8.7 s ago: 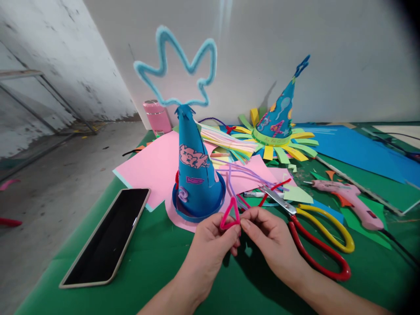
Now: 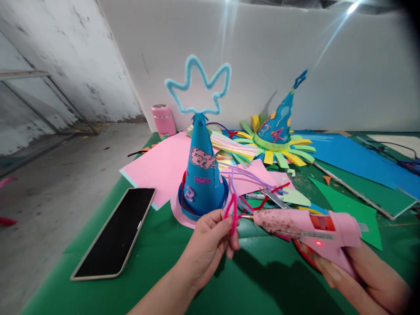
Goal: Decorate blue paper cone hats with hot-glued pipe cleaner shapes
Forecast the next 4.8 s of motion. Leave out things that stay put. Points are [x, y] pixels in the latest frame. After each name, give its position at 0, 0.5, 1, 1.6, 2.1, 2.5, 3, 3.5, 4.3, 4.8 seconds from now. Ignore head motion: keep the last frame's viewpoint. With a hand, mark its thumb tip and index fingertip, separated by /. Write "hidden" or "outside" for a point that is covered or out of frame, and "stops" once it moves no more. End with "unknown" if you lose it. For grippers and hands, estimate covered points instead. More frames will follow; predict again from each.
left hand: [236, 217]/[232, 229] [235, 217]/[231, 229] [238, 219]/[234, 231] [232, 217]/[231, 227] [234, 219]/[228, 231] [235, 219]/[227, 233] [239, 220]/[234, 235] [242, 222]/[235, 237] [245, 223]/[245, 228] [245, 229]/[245, 227]

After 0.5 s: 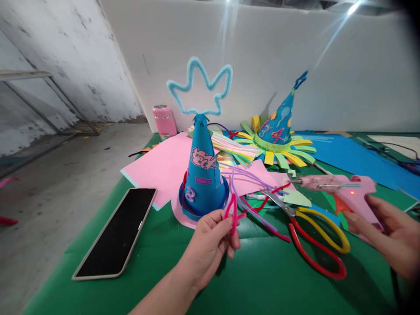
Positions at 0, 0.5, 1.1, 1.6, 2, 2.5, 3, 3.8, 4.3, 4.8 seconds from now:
pink pipe cleaner number 4: [233, 214] [236, 217] [230, 211] [234, 213] [234, 214] [236, 217] [239, 219] [240, 214] [240, 215] [243, 220]
left hand: [235, 217]/[231, 229] [238, 219]/[234, 231] [233, 217]/[231, 227] [235, 219]/[228, 231] [235, 219]/[228, 233] [239, 220]/[234, 235] [242, 222]/[235, 237] [245, 223]/[245, 228] [246, 228]/[245, 227] [250, 229]/[247, 233]

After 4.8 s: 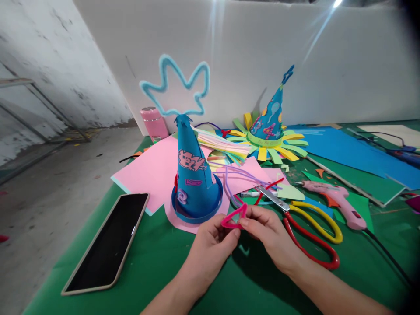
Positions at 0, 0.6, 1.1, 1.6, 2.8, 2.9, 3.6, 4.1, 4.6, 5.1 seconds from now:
right hand: [241, 219]/[239, 227] [240, 218]/[245, 227] [240, 216]/[246, 226] [240, 216]/[247, 227] [238, 215]/[237, 223] [239, 213]/[239, 223] [243, 211]/[240, 218] [241, 208]/[239, 216] [247, 201]/[241, 204] [241, 208]/[235, 210]

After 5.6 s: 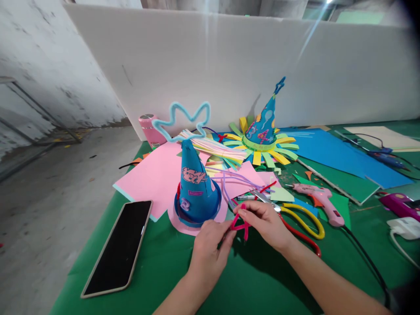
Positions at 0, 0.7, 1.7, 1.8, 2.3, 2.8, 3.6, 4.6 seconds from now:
pink pipe cleaner number 4: [241, 224] [241, 224] [232, 214] [232, 215] [233, 216] [240, 224] [237, 231] [234, 239]
left hand: [233, 234]/[238, 226] [230, 235]/[239, 228] [226, 223]/[226, 229] [226, 223]/[226, 229] [225, 222]/[225, 228] [231, 225]/[232, 233] [229, 234]/[234, 228] [228, 238]/[235, 248]
right hand: [239, 211]/[235, 216] [238, 213]/[233, 219] [235, 228]/[241, 237] [235, 229]/[242, 238] [241, 228]/[239, 233] [246, 216]/[246, 222] [242, 230]/[245, 238] [237, 238]/[240, 248]

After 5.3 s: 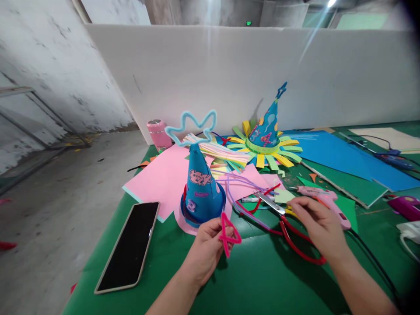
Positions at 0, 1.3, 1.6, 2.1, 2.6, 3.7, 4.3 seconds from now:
pink hot glue gun: [325, 196] [328, 193] [303, 227] [290, 241] hidden [298, 245] [304, 247]
left hand: [235, 227]/[234, 234] [238, 230]/[236, 238] [240, 233]/[238, 237] [241, 237]/[237, 240] [238, 233]/[235, 238] [233, 228]/[231, 233] [232, 227]/[230, 232]
right hand: [292, 207]/[290, 206] [331, 218]/[327, 211] [309, 258]/[297, 245] [297, 272]/[283, 252] unknown

